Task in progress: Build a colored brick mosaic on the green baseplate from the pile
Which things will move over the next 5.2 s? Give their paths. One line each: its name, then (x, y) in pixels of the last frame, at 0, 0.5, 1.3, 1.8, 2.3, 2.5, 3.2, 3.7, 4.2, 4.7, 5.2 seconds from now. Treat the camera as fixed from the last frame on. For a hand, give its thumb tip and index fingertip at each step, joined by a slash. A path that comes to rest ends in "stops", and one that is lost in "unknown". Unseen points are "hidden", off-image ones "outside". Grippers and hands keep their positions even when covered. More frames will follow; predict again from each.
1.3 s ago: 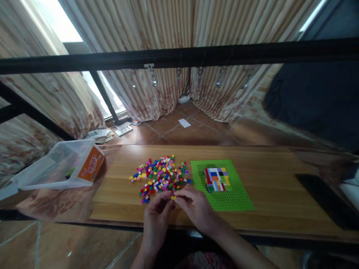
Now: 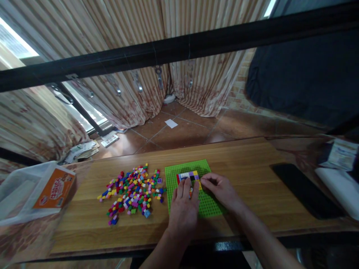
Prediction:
light blue brick: (147, 214) (147, 214) (148, 215) (170, 216) (177, 222) (176, 226) (202, 195) (201, 189) stops
left hand: (194, 198)/(198, 183) (197, 199)/(199, 184) (135, 251)/(138, 237) (144, 241)/(148, 229) (143, 239)/(149, 226) stops
right hand: (201, 181)/(201, 185) (199, 181)/(201, 185) (147, 219)/(149, 214) (169, 220)/(169, 219) (178, 227)/(177, 228) (177, 230)/(175, 231) (203, 200)/(202, 193) (202, 193)/(200, 187) (202, 190)/(201, 184) (198, 181)/(198, 180) (197, 182)/(198, 180)

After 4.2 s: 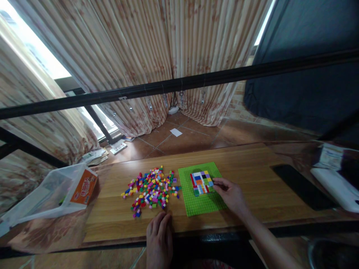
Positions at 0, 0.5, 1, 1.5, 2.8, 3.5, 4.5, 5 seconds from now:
pinkish purple brick: hidden hidden hidden hidden (150, 196) (167, 204) (213, 216) (194, 222)
left hand: (166, 227)/(170, 215) (166, 228)/(170, 215) (166, 229)/(170, 215) (164, 223)/(166, 212) (155, 200)/(155, 197) (163, 206)/(168, 207) (159, 211)/(158, 212) (152, 210)/(156, 205)
right hand: (214, 186)/(212, 181) (210, 178)/(209, 178) (209, 179)/(209, 178) (226, 184)/(223, 183) (228, 188)/(226, 187) (212, 201)/(209, 196) (211, 214)/(212, 216) (195, 223)/(194, 223)

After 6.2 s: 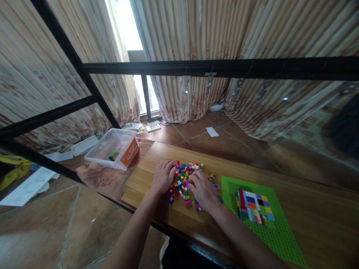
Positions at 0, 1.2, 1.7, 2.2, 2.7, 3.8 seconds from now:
pile of loose colored bricks: (187, 182) (192, 186) (190, 191) stops
lavender brick: (216, 187) (216, 187) (216, 187) (216, 187) (227, 212) (275, 221)
left hand: (175, 168)/(176, 162) (173, 174)/(174, 167) (183, 170)/(185, 169) (166, 176)/(167, 169) (168, 185)/(167, 179) (168, 184)/(167, 179)
right hand: (189, 184)/(188, 184) (197, 163)/(197, 157) (184, 178)/(181, 173) (218, 188)/(210, 184) (225, 214)/(218, 207) (279, 222)/(276, 217)

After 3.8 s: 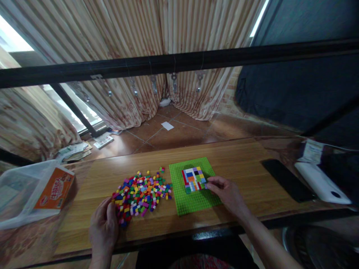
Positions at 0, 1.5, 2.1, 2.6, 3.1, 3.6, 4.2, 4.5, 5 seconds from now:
left hand: (113, 205)/(114, 199) (115, 204)/(116, 198) (113, 206)/(115, 199) (113, 208)/(117, 199) (114, 207)/(118, 199) (111, 209)/(116, 200) (103, 215)/(106, 203) (105, 214)/(108, 203) (108, 213)/(111, 202)
right hand: (207, 185)/(207, 181) (205, 182)/(207, 182) (169, 210)/(165, 212) (168, 203)/(164, 203) (164, 199)/(163, 201) (163, 201)/(164, 204) (137, 200)/(135, 201) (125, 199)/(124, 198) (149, 188)/(146, 191)

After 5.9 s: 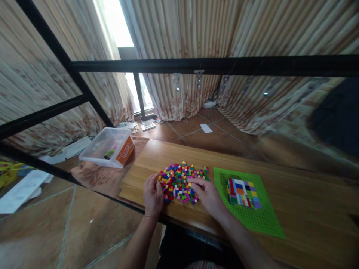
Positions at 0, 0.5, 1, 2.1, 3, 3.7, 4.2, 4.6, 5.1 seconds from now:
small yellow brick: (190, 185) (253, 199) (250, 194) (249, 193) (248, 190) stops
pale yellow brick: hidden hidden hidden hidden hidden hidden hidden (213, 192) (247, 195)
right hand: (191, 184)/(186, 182) (259, 203)/(252, 201) (253, 197)/(247, 198) (251, 193)/(252, 193) (206, 188)/(201, 187) (195, 180)/(194, 182) (197, 180)/(193, 180) (216, 193)/(209, 191) (253, 199)/(249, 197)

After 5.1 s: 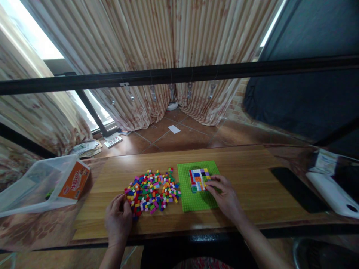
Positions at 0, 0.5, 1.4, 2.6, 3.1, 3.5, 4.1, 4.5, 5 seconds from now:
small purple brick: hidden hidden hidden (173, 198) (199, 200) (207, 187) (206, 186) (207, 185) (211, 182)
right hand: (208, 186)/(206, 185) (208, 184)/(207, 184) (209, 184)/(209, 183) (174, 203)/(172, 205) (201, 201)/(198, 196) (210, 189)/(207, 189) (210, 189)/(207, 188) (210, 187)/(208, 186) (208, 183)/(210, 181)

